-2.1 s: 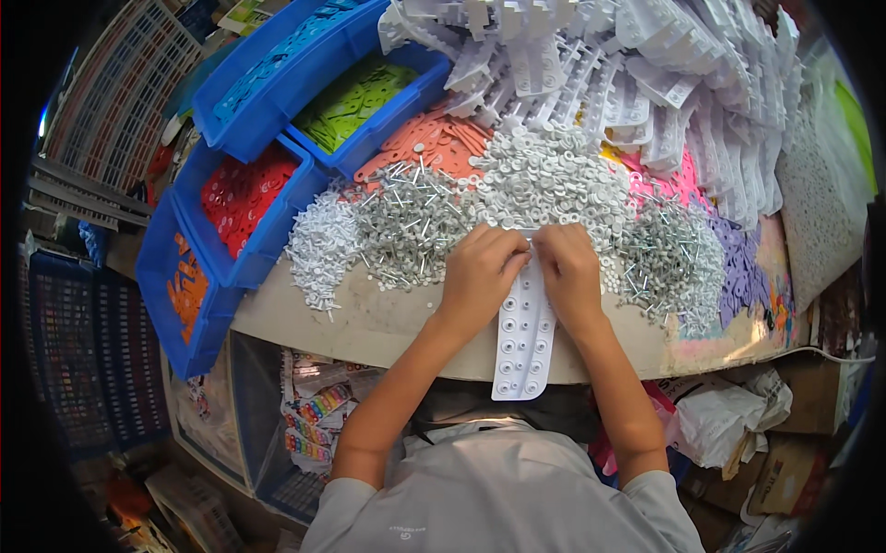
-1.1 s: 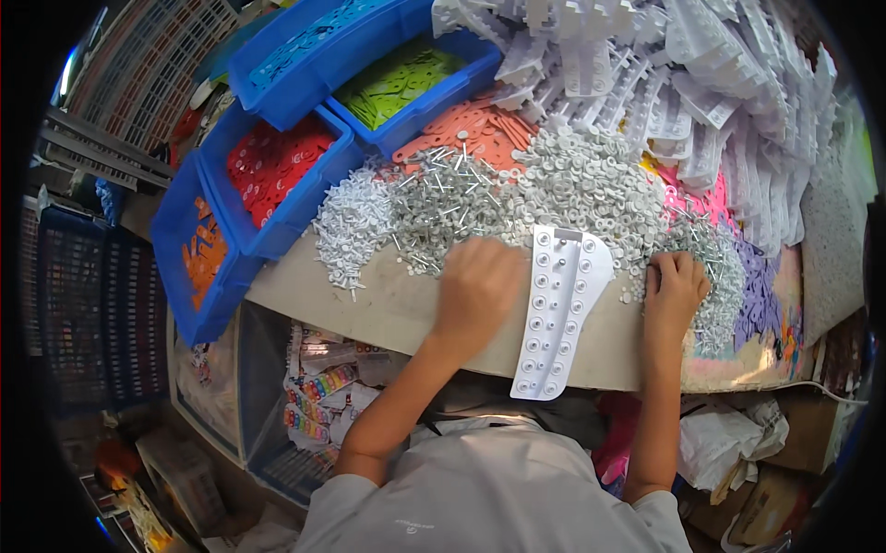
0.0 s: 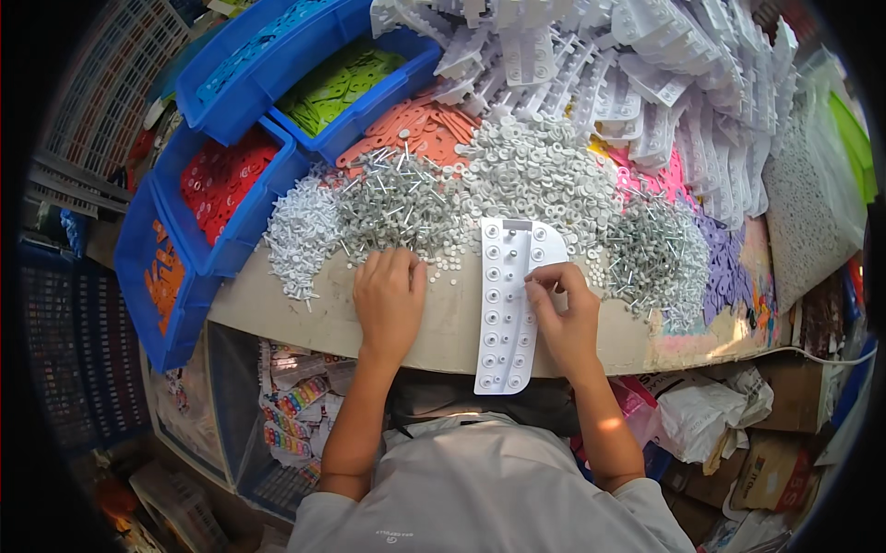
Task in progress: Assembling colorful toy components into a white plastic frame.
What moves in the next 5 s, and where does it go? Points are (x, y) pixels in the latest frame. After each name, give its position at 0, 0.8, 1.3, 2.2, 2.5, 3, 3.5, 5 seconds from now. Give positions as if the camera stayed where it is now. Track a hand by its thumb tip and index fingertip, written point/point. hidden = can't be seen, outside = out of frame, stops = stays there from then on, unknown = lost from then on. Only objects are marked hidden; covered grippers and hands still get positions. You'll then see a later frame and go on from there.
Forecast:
short metal pin: (529, 281) (512, 276) stops
left hand: (421, 267)/(412, 269) (418, 272)/(417, 266) (442, 287)/(447, 268) (521, 307)/(519, 290) (520, 337)/(517, 311) (131, 144)/(134, 135) (418, 272)/(422, 262) (497, 335)/(492, 326)
right hand: (531, 289)/(534, 282) (556, 270)/(557, 263) (596, 249)/(597, 244) (614, 260)/(613, 254) (528, 323)/(524, 317) (533, 306)/(527, 305) (636, 269)/(637, 264) (531, 320)/(532, 313)

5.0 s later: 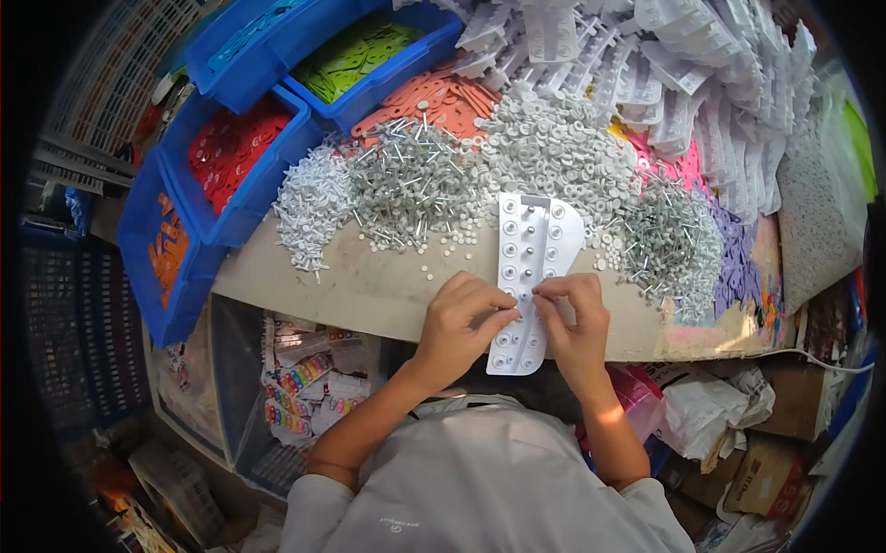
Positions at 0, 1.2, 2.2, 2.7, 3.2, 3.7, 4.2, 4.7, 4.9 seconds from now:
short metal pin: hidden hidden hidden hidden hidden hidden (545, 321) (520, 336) hidden
left hand: (509, 314)/(506, 304) (408, 253)/(414, 243) (399, 285)/(409, 274) (125, 148)/(143, 128) (255, 161)/(256, 158) (353, 234)/(360, 221) (306, 200)/(311, 196) (361, 233)/(357, 231) (435, 298)/(440, 275)
right hand: (544, 300)/(546, 293) (628, 290)/(632, 281) (635, 281)/(636, 274) (627, 283)/(626, 274) (624, 282)/(624, 275) (622, 288)/(626, 280) (553, 328)/(556, 318) (530, 344)/(530, 338) (534, 345)/(529, 339)

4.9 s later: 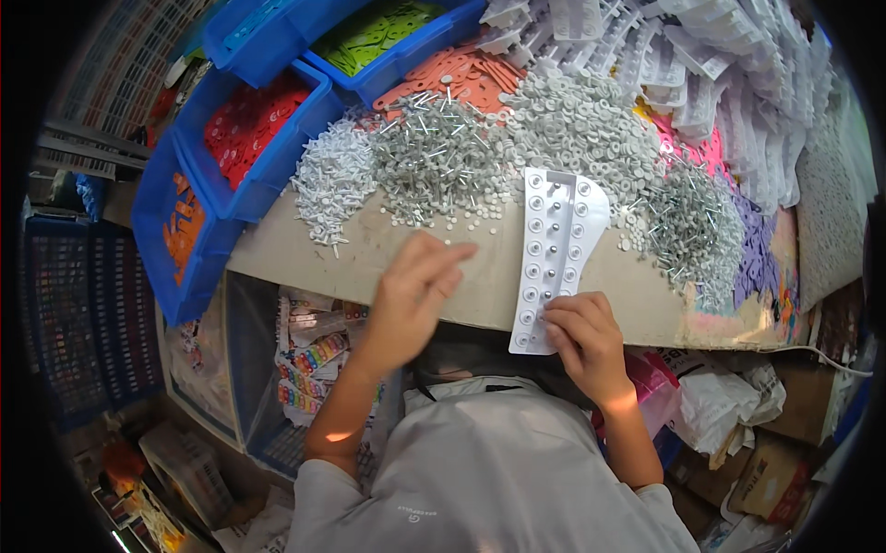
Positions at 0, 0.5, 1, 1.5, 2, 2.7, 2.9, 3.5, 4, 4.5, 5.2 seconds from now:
metal pin with white head: (405, 291) (405, 291) (405, 291) (422, 263) hidden hidden hidden hidden hidden hidden hidden
small white washer: hidden hidden hidden hidden hidden hidden (519, 164) (543, 183) stops
left hand: (459, 272)/(465, 249) (529, 346)/(540, 337) (524, 353)/(538, 340) (425, 291)/(420, 288) (431, 235)/(429, 232) (517, 187)/(515, 181) (517, 177)/(514, 168) (541, 186)/(538, 181) (522, 168)/(522, 162) (522, 175)/(526, 172) (534, 213)/(533, 205)
right hand: (556, 325)/(552, 318) (561, 313)/(560, 306) (557, 313)/(559, 307) (594, 287)/(595, 280) (609, 228)/(614, 223) (603, 204)/(606, 197) (593, 196)/(595, 192) (591, 196)/(593, 192) (613, 200)/(615, 194) (621, 234)/(626, 232) (624, 243)/(629, 236)

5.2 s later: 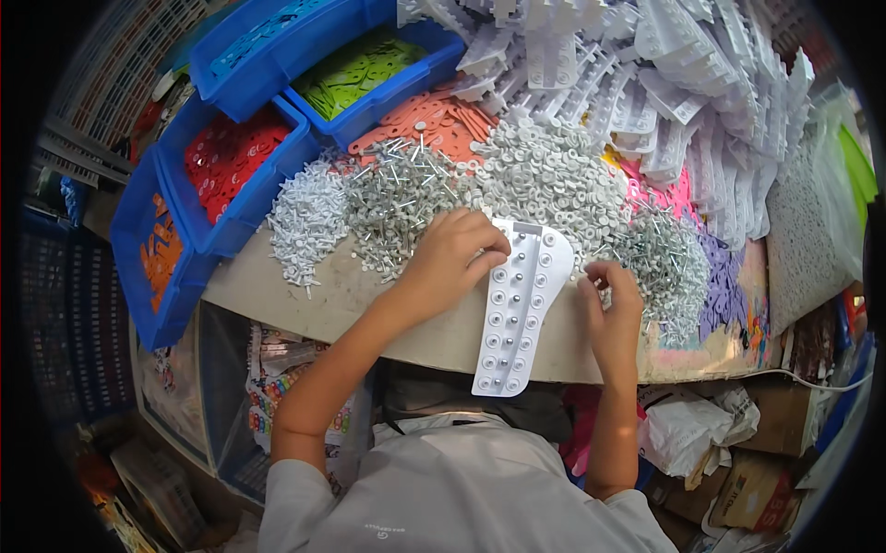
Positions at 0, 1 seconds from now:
left hand: (499, 261)/(499, 254) (488, 213)/(488, 207)
right hand: (587, 287)/(593, 280) (549, 267)/(549, 255)

